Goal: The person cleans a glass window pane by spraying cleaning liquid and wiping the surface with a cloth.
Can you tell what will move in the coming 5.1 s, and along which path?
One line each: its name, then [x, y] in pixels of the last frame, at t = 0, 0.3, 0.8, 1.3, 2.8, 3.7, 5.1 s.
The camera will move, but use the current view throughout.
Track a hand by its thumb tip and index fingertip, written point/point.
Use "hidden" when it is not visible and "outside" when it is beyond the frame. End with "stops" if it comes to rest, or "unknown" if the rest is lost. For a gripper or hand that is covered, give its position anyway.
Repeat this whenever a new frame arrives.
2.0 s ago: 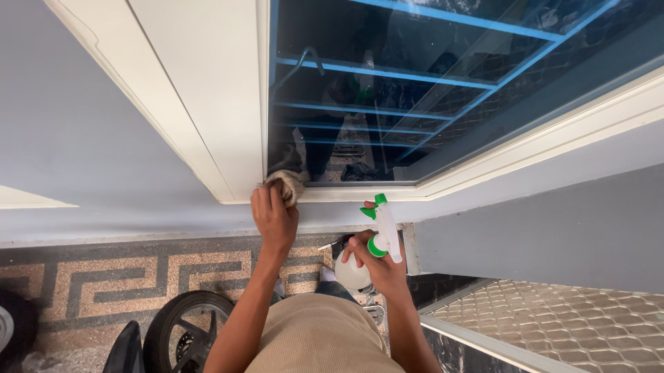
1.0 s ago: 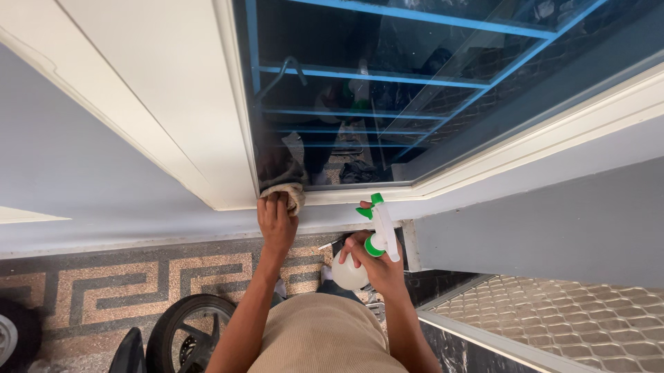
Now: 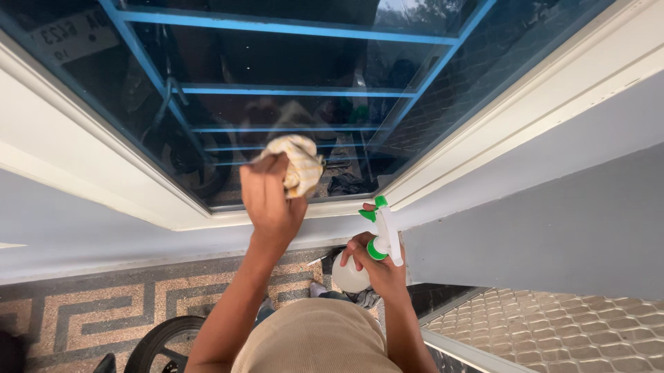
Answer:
cream cloth with yellow stripes: [296, 164] [288, 145] [383, 145] [409, 161] [218, 191] [254, 201] [374, 198]
white spray bottle with green trigger: [370, 251] [392, 246] [425, 242] [443, 245] [342, 265] [352, 280] [430, 259]
left hand: [291, 179]/[284, 156] [293, 161]/[274, 138] [374, 164]/[378, 134] [401, 180]/[412, 152] [225, 205]/[206, 190] [255, 210]/[246, 199] [372, 214]/[376, 194]
right hand: [353, 242]/[364, 207] [375, 239]/[387, 203] [407, 234]/[419, 198] [425, 237]/[435, 201] [324, 260]/[334, 221] [334, 273]/[346, 236] [411, 254]/[418, 218]

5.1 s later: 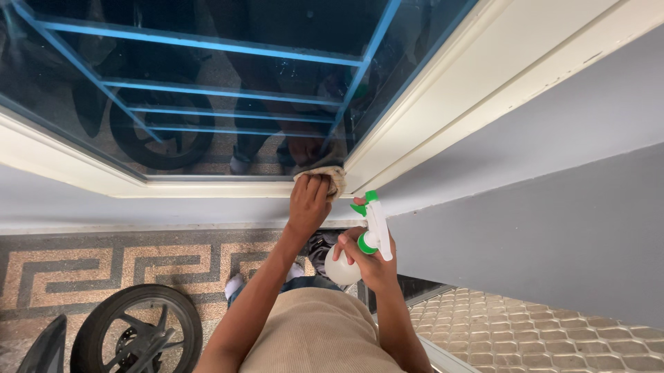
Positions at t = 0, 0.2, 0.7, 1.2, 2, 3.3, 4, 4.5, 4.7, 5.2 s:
cream cloth with yellow stripes: [326, 180] [322, 187] [287, 184] [208, 182] [190, 184] [316, 184] [357, 132] [202, 75] [191, 100] [249, 100]
white spray bottle with green trigger: [362, 245] [360, 245] [339, 243] [274, 241] [229, 250] [369, 242] [381, 243] [354, 235] [343, 232] [340, 211]
left hand: [322, 196]/[326, 176] [321, 201]/[326, 182] [286, 201]/[286, 185] [216, 190]/[204, 180] [190, 198]/[181, 185] [315, 194]/[316, 182] [358, 150]/[349, 118] [214, 100]/[185, 70] [199, 122]/[169, 92] [252, 122]/[236, 90]
right hand: [344, 238]/[357, 202] [343, 237]/[356, 202] [321, 236]/[335, 200] [255, 236]/[270, 197] [209, 241]/[228, 204] [350, 232]/[363, 198] [363, 231]/[376, 198] [334, 229]/[344, 192] [322, 227]/[332, 190] [321, 203]/[337, 165]

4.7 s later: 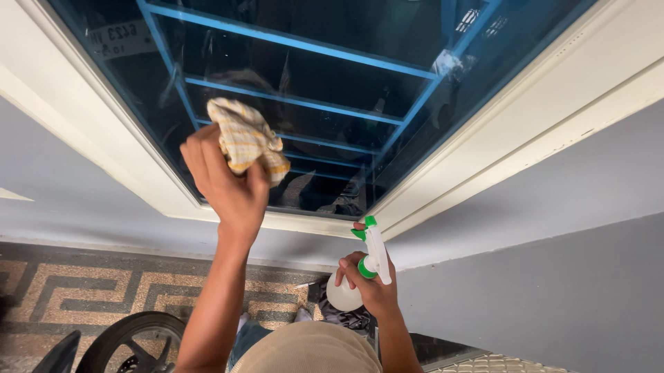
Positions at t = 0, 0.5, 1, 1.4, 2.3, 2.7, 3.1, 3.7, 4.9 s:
cream cloth with yellow stripes: [249, 139] [296, 142] [365, 157] [430, 129] [279, 95] [175, 94] [180, 110] [227, 113] [426, 135]
white spray bottle with green trigger: [363, 269] [363, 249] [381, 264] [403, 269] [367, 259] [311, 252] [279, 251] [306, 255] [406, 272]
left hand: [251, 157]/[233, 131] [295, 160]/[287, 133] [354, 179]/[362, 143] [406, 159]/[426, 120] [273, 115]/[259, 74] [173, 117]/[149, 76] [180, 130]/[162, 90] [229, 133]/[212, 96] [402, 159]/[426, 122]
right hand: [344, 262]/[356, 227] [346, 239]/[364, 205] [363, 252]/[380, 220] [384, 260]/[400, 226] [346, 250]/[360, 213] [290, 245]/[305, 207] [258, 241]/[277, 206] [286, 243]/[310, 210] [387, 260]/[404, 228]

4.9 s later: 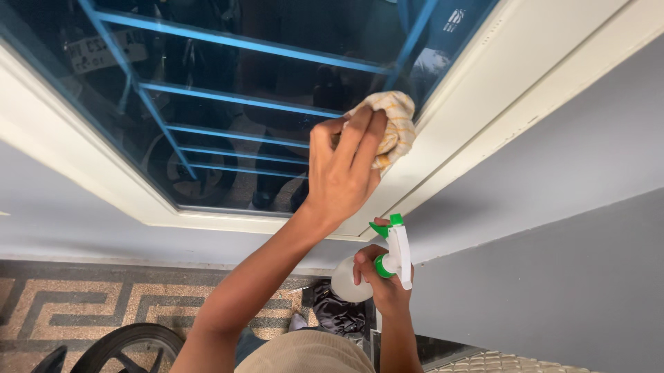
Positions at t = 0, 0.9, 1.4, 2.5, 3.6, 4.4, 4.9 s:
cream cloth with yellow stripes: [384, 126] [85, 55] [115, 78] [367, 137] [266, 82] [139, 93] [202, 98]
white spray bottle with green trigger: [378, 266] [281, 261] [252, 261] [363, 265] [350, 265] [263, 259] [268, 260]
left hand: [364, 152]/[380, 113] [87, 95]/[41, 37] [120, 107]/[83, 57] [348, 155]/[366, 124] [264, 107]/[243, 59] [145, 121]/[113, 71] [197, 128]/[181, 79]
right hand: [358, 255]/[376, 221] [259, 251]/[278, 215] [232, 251]/[256, 217] [344, 252]/[365, 221] [331, 254]/[350, 220] [243, 248]/[266, 215] [249, 247]/[274, 217]

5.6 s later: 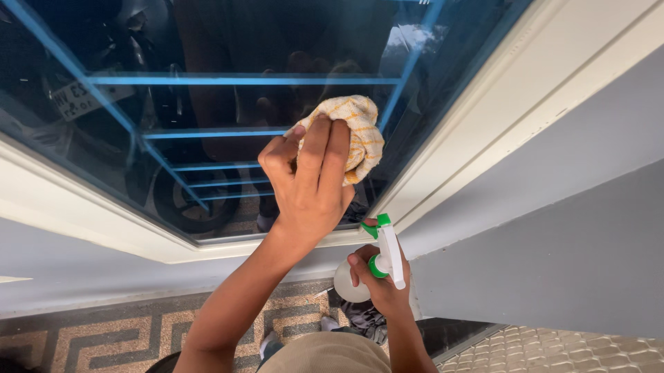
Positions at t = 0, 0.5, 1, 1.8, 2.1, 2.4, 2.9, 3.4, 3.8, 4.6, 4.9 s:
cream cloth with yellow stripes: [348, 135] [416, 116] [414, 125] [218, 158] [216, 205] [201, 234] [150, 266] [204, 248] [216, 173] [270, 192] [305, 157]
white spray bottle with green trigger: [372, 266] [405, 265] [413, 265] [339, 273] [305, 281] [272, 291] [269, 295] [333, 291] [372, 278] [401, 271] [392, 271]
left hand: [337, 158]/[343, 123] [395, 147]/[412, 106] [390, 154]/[410, 112] [224, 174]/[191, 147] [224, 212]/[200, 198] [203, 240]/[185, 226] [149, 266]/[130, 259] [206, 250]/[187, 239] [224, 184]/[200, 166] [273, 200]/[253, 184] [309, 180]/[287, 148]
right hand: [352, 256]/[367, 222] [383, 258]/[394, 223] [390, 259]/[401, 223] [317, 268]/[327, 228] [281, 278]/[293, 237] [248, 288]/[261, 242] [248, 280]/[259, 250] [313, 275]/[324, 248] [349, 265]/[359, 234] [378, 261]/[383, 229] [368, 261]/[373, 231]

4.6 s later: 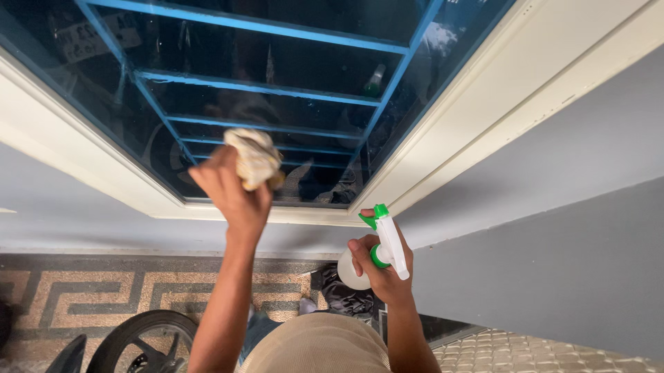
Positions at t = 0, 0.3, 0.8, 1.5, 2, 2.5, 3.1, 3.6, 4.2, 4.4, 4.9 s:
cream cloth with yellow stripes: [254, 157] [292, 124] [188, 91] [147, 120] [148, 149] [202, 126] [239, 109] [295, 165] [362, 149] [305, 162] [380, 119]
white spray bottle with green trigger: [375, 256] [365, 255] [329, 253] [257, 247] [230, 251] [257, 250] [339, 254] [381, 259] [403, 261] stops
left hand: [256, 167]/[237, 147] [294, 150]/[273, 111] [205, 114]/[159, 76] [161, 147]/[125, 110] [151, 167]/[132, 136] [202, 156]/[184, 116] [242, 137]/[221, 102] [304, 170]/[287, 152] [352, 165]/[346, 137] [310, 164]/[291, 149] [376, 143]/[370, 106]
right hand: [353, 243]/[363, 212] [343, 242]/[353, 213] [307, 239]/[318, 209] [237, 233]/[251, 202] [209, 235]/[225, 207] [237, 232]/[254, 206] [319, 236]/[335, 210] [361, 240]/[375, 214] [381, 243]/[393, 219] stops

